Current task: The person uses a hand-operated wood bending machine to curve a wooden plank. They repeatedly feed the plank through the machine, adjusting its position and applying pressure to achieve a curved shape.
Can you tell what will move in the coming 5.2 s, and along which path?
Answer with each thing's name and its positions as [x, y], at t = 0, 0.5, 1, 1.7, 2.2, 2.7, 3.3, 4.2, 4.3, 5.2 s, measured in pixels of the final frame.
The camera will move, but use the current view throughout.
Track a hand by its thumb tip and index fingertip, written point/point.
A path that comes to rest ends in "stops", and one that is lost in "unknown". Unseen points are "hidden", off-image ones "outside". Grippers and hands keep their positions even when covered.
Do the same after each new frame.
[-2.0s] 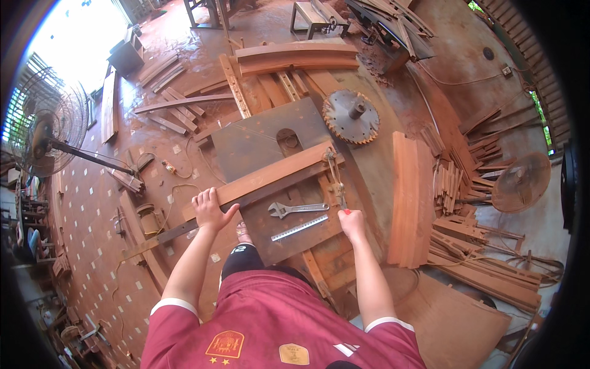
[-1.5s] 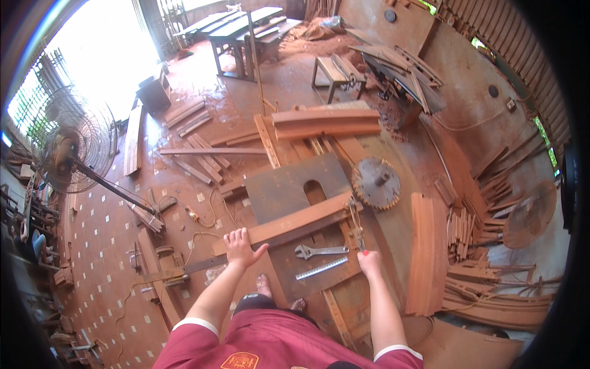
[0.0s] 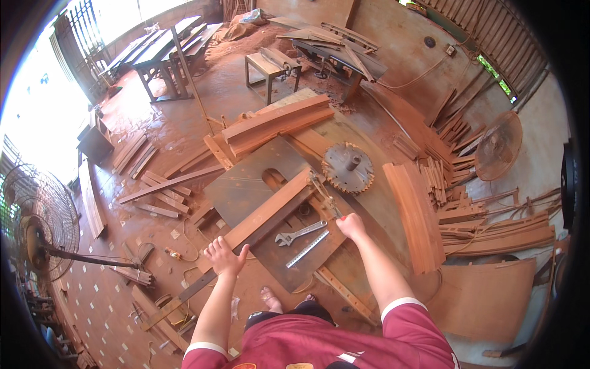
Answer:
curved wooden plank: [259, 217] [268, 217] [278, 229] [294, 242] [301, 252] [307, 252] [305, 252] [308, 253] [309, 255] [311, 261]
red-handled toggle clamp: [328, 200] [330, 204] [340, 221] [358, 242] [371, 253] [374, 254] [375, 252] [368, 248] stops
metal sliding saw table: [272, 210] [276, 215] [293, 232] [316, 250] [324, 258] [327, 259] [325, 259] stops
left hand: [247, 246]/[220, 237] [249, 250]/[222, 242] [259, 267]/[231, 259] [270, 284]/[246, 279] [276, 292]/[255, 289] [279, 293]/[259, 288] [280, 288]/[261, 283] [284, 289]/[264, 285] [284, 289]/[264, 285] [291, 290]/[269, 287]
right hand: [338, 220]/[343, 226] [340, 224]/[345, 229] [348, 240]/[351, 243] [363, 258]/[363, 261] [377, 265]/[371, 273] [385, 265]/[384, 273] [389, 267]/[390, 274] [382, 268]/[385, 269] [381, 267]/[384, 270] [381, 269]/[387, 275]

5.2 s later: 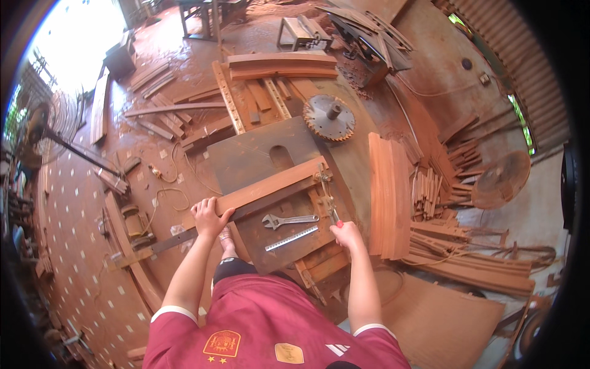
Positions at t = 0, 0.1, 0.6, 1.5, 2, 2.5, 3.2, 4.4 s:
right hand: [332, 227]/[337, 236] [335, 228]/[339, 237] [344, 227]/[351, 236] [327, 173]/[336, 199] [333, 168]/[334, 188] [330, 171]/[335, 187] [335, 228]/[341, 233] [327, 219]/[331, 225]

